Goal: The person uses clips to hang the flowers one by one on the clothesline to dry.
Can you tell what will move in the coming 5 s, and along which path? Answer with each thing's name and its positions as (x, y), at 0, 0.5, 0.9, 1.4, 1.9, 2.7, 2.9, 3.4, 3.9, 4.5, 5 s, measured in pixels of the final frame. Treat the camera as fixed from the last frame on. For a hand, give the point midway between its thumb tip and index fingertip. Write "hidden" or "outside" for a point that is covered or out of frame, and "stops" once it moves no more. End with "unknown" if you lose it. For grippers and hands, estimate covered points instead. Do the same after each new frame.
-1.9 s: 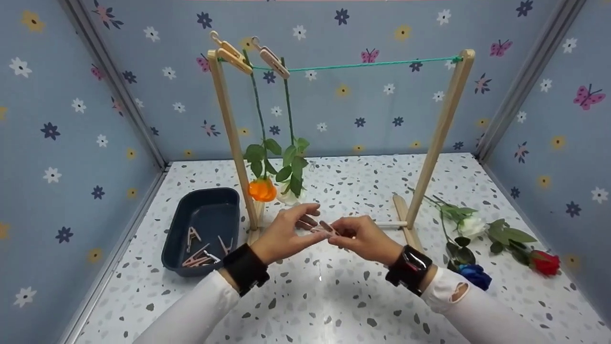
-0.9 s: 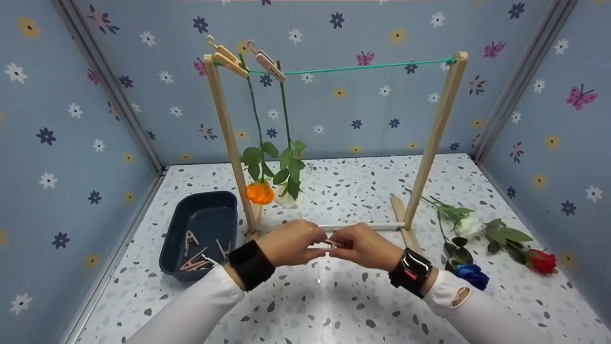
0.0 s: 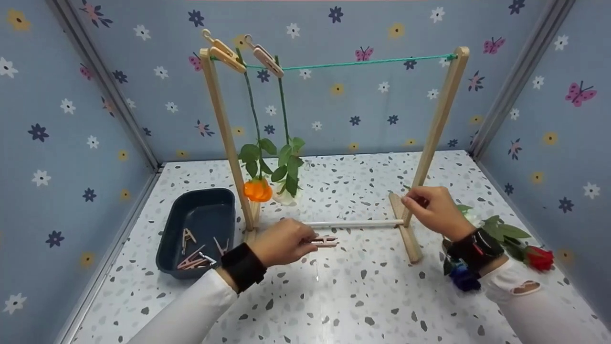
dusty pink hooked clip: (323, 242) (320, 245) (321, 245) (320, 247) (318, 247) (315, 248) (314, 245) (313, 238) (307, 221) (303, 168) (301, 123)
white rose: (467, 213) (467, 213) (467, 213) (467, 213) (467, 213) (472, 215) (481, 213) (480, 205) (479, 192) (441, 191) (397, 191)
left hand: (308, 243) (308, 247) (308, 248) (307, 249) (305, 250) (302, 249) (301, 247) (297, 240) (294, 223) (288, 172) (286, 130)
right hand: (397, 196) (428, 173) (415, 176) (408, 188) (407, 193) (410, 189) (422, 184) (447, 159) (462, 139) (436, 132) (390, 129)

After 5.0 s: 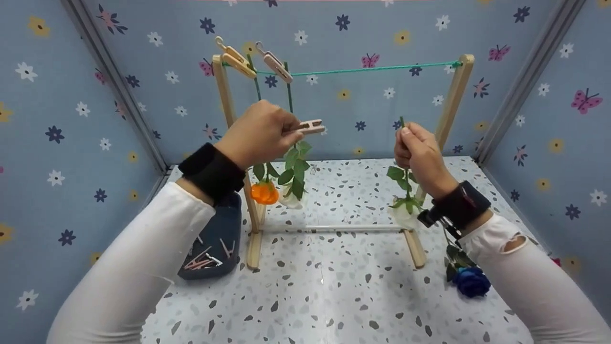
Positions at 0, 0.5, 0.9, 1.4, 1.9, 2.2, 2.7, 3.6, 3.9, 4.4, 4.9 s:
dusty pink hooked clip: (309, 127) (306, 83) (307, 69) (304, 60) (304, 62) (305, 61) (308, 62) (309, 67) stops
white rose: (406, 186) (372, 173) (353, 164) (330, 147) (318, 141) (316, 138) stops
left hand: (294, 134) (288, 87) (294, 68) (291, 56) (289, 58) (288, 56) (288, 52) (296, 52) stops
right hand: (396, 134) (358, 123) (339, 109) (320, 89) (308, 83) (306, 80) (304, 78) (302, 81) stops

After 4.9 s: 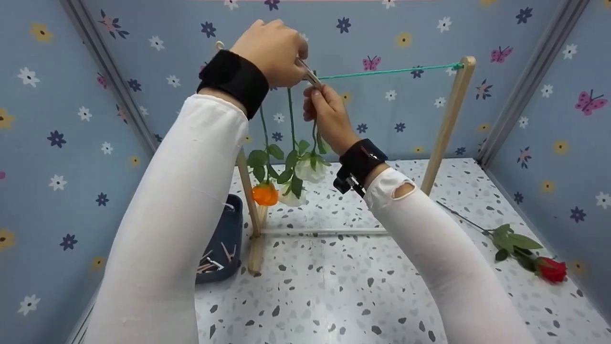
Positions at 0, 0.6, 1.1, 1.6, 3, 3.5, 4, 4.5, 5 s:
pink hooked clip: (203, 267) (203, 267) (203, 267) (203, 267) (203, 267) (203, 265) (203, 243) (257, 216) (321, 229)
left hand: (295, 60) (289, 50) (258, 55) (220, 115) (207, 237) (205, 237) (198, 221) (250, 206) (311, 218)
right hand: (302, 89) (310, 96) (329, 103) (348, 132) (366, 203) (366, 209) (363, 210) (351, 213) (334, 221)

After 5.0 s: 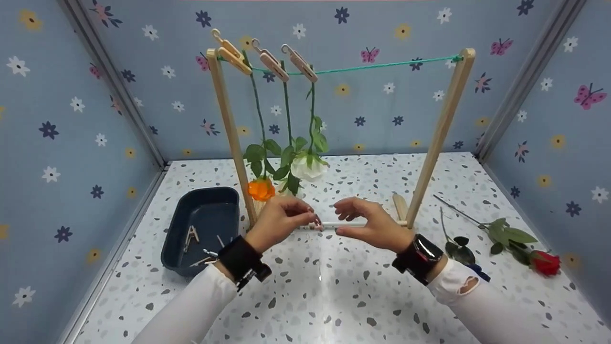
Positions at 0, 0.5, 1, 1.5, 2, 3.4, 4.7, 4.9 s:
pink hooked clip: (314, 223) (332, 227) (336, 236) (340, 241) (344, 239) (324, 236) (319, 233) (315, 228)
red rose: (511, 242) (511, 242) (511, 242) (511, 242) (511, 242) (511, 242) (511, 239) (498, 230)
left hand: (307, 211) (320, 216) (328, 233) (331, 242) (332, 238) (315, 236) (309, 232) (306, 226)
right hand: (330, 215) (328, 225) (330, 238) (333, 242) (344, 235) (444, 193) (459, 198) (463, 186)

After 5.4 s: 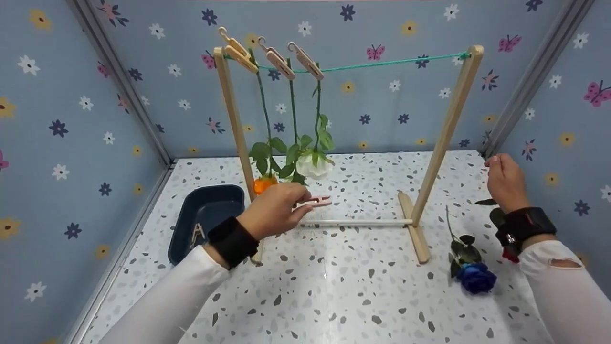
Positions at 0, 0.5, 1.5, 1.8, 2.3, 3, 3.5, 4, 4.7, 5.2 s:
pink hooked clip: (317, 202) (321, 171) (336, 78) (343, 65) (344, 56) (347, 61) (349, 62) (348, 65) stops
red rose: (500, 215) (476, 196) (401, 174) (381, 167) (360, 158) (349, 151) stops
left hand: (303, 202) (305, 171) (320, 75) (330, 58) (329, 45) (329, 42) (332, 45) (332, 48) (331, 48) (338, 41)
right hand: (484, 156) (473, 137) (391, 117) (372, 107) (353, 97) (343, 89) stops

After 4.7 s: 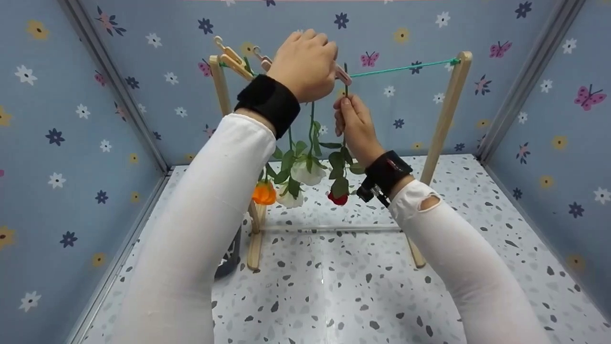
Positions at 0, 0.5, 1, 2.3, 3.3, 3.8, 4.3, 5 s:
beige hooked clip: hidden hidden hidden (194, 239) hidden hidden hidden (301, 230)
left hand: (324, 56) (331, 50) (294, 62) (197, 197) (203, 224) (206, 223) (209, 216) (290, 231)
right hand: (332, 100) (334, 97) (350, 94) (383, 173) (368, 214) (363, 221) (361, 221) (347, 233)

